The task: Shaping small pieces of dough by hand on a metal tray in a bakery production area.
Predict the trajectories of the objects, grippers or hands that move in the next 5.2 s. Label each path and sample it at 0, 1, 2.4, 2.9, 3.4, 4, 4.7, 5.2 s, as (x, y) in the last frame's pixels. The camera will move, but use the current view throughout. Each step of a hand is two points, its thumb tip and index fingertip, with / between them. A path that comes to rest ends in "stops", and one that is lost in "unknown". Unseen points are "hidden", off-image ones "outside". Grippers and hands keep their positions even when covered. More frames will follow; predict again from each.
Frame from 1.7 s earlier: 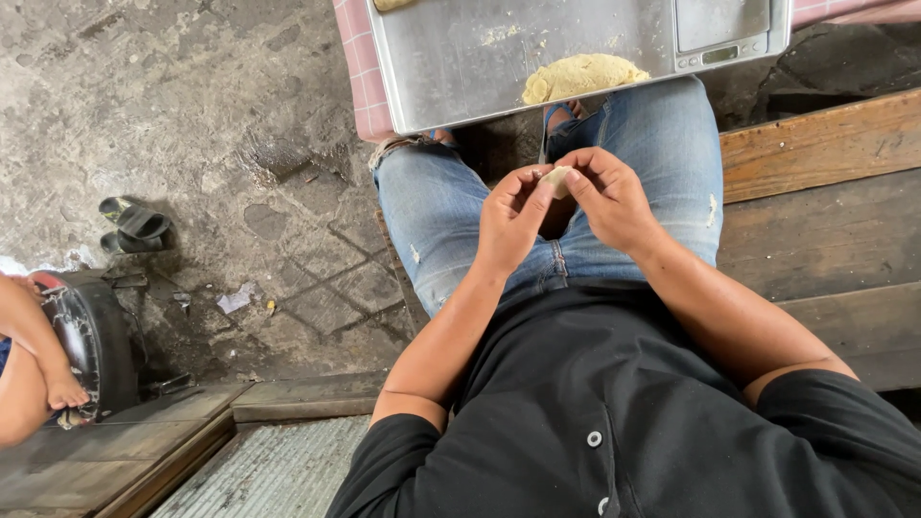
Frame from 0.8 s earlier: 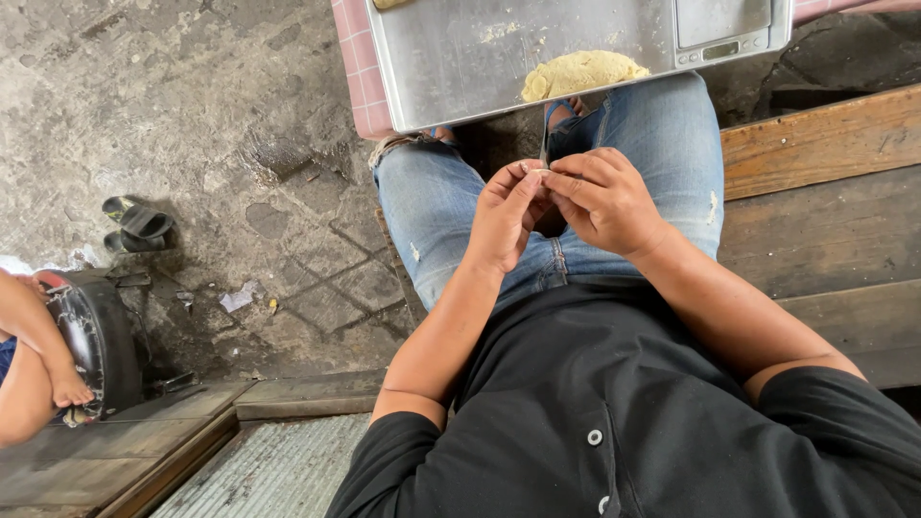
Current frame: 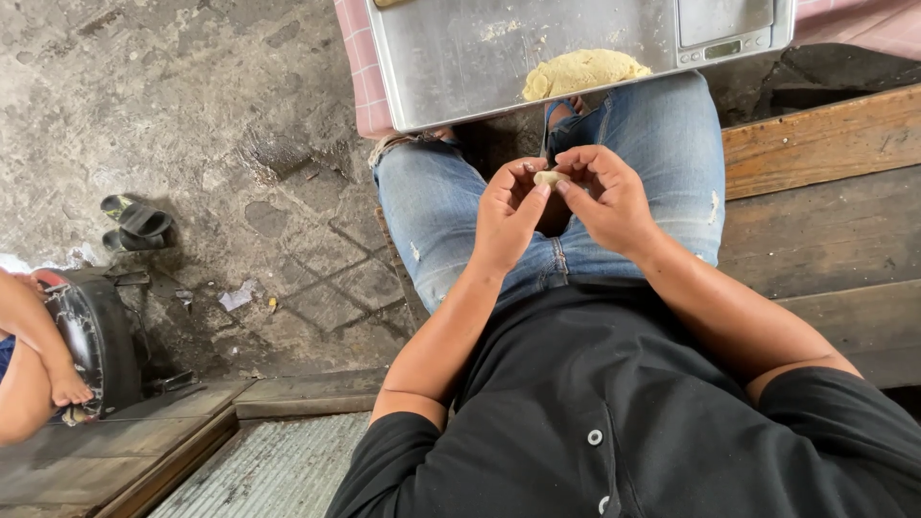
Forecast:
right hand: (560, 184)/(559, 160) (556, 180)/(561, 167) (557, 179)/(555, 169) (564, 177)/(564, 175) (565, 173)/(566, 175) (574, 169)/(571, 171) (562, 174)/(564, 175) (563, 174)/(567, 176)

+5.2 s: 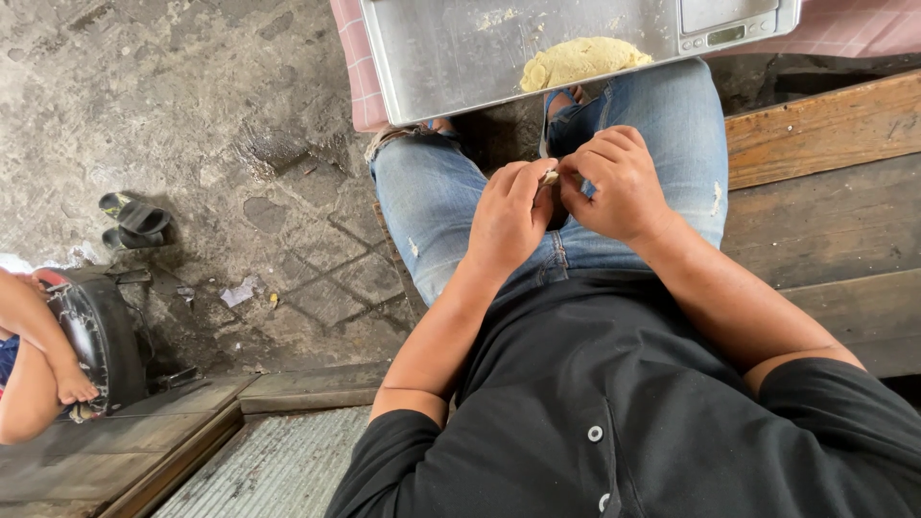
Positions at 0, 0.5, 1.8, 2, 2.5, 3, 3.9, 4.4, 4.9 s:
small piece of pale dough: (551, 176) (550, 177) (486, 151) (502, 161) (525, 170) (520, 156) (525, 139) (522, 139) (526, 144)
left hand: (545, 184)/(551, 163) (544, 186)/(550, 163) (479, 160)/(477, 141) (497, 169)/(496, 150) (517, 175)/(519, 157) (509, 168)/(508, 153) (527, 150)/(525, 130) (526, 147)/(525, 133) (527, 145)/(525, 143)
right hand: (562, 169)/(566, 171) (569, 164)/(571, 170) (539, 216)/(544, 150) (685, 454)/(447, 328) (633, 480)/(375, 369) unknown

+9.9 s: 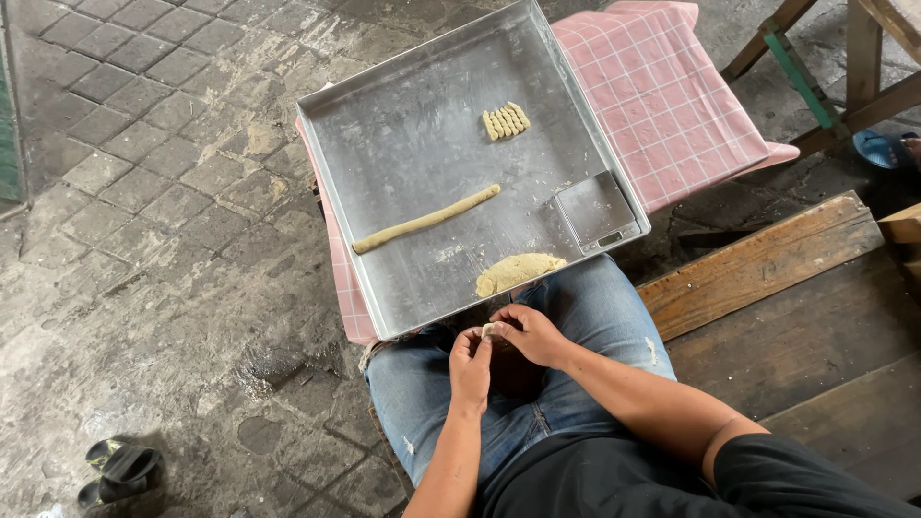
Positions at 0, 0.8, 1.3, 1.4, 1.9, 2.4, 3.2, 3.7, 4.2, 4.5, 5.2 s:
right hand: (494, 327)/(492, 330) (495, 324)/(492, 330) (491, 328)/(491, 328) (490, 329)/(491, 330) (495, 332)/(490, 319) (493, 329)/(490, 326) (494, 328)/(491, 330) (494, 331)/(493, 312) (496, 329)/(496, 333) (492, 334)/(490, 321) (493, 334)/(490, 327)

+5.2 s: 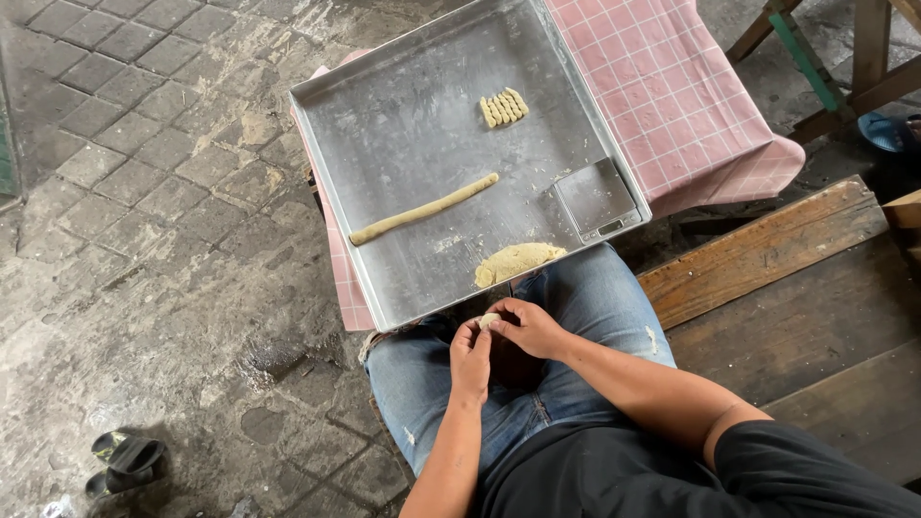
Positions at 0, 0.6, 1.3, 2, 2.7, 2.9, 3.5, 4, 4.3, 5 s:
small piece of pale dough: (489, 321) (492, 321) (523, 303) (516, 315) (511, 319) (510, 319) (509, 324) (513, 316) (513, 323) (500, 319)
left hand: (488, 326)/(492, 321) (490, 325)/(494, 320) (519, 312)/(518, 306) (508, 321)/(507, 312) (508, 328)/(508, 318) (512, 331)/(508, 317) (507, 330)/(504, 324) (506, 330)/(503, 322) (507, 325)/(508, 319) (499, 321)/(503, 315)
right hand: (491, 324)/(489, 317) (492, 323)/(491, 314) (525, 298)/(524, 293) (529, 318)/(515, 304) (524, 309)/(518, 311) (519, 313)/(520, 315) (520, 315)/(513, 315) (519, 326)/(515, 297) (522, 326)/(524, 275) (523, 322)/(521, 277)

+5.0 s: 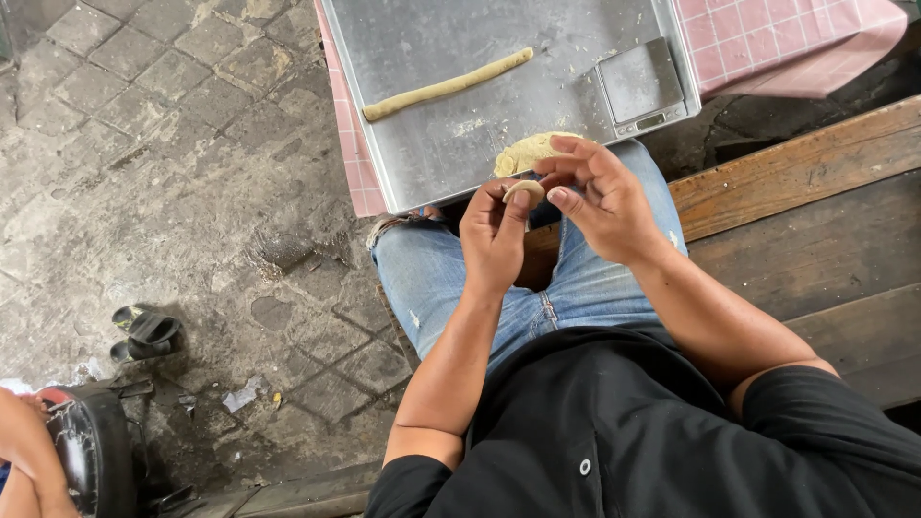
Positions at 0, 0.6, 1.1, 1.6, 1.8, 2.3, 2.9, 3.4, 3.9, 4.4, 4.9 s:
small piece of pale dough: (525, 191) (537, 194) (539, 197) (530, 195) (533, 193) (534, 191) (536, 195) (538, 193) stops
left hand: (525, 193)/(529, 187) (543, 198)/(541, 188) (539, 200)/(537, 191) (532, 198)/(534, 193) (535, 196)/(536, 190) (532, 196)/(531, 183) (536, 196)/(539, 188) (534, 191)/(541, 188) (530, 196)/(532, 181) stops
right hand: (549, 197)/(554, 147) (546, 186)/(543, 177) (549, 194)/(553, 163) (550, 194)/(553, 158) (544, 195)/(544, 161) (545, 198)/(543, 169) (544, 195)/(543, 180) (536, 197)/(534, 183) (546, 195)/(543, 176) (550, 198)/(551, 190) (552, 201)/(553, 189)

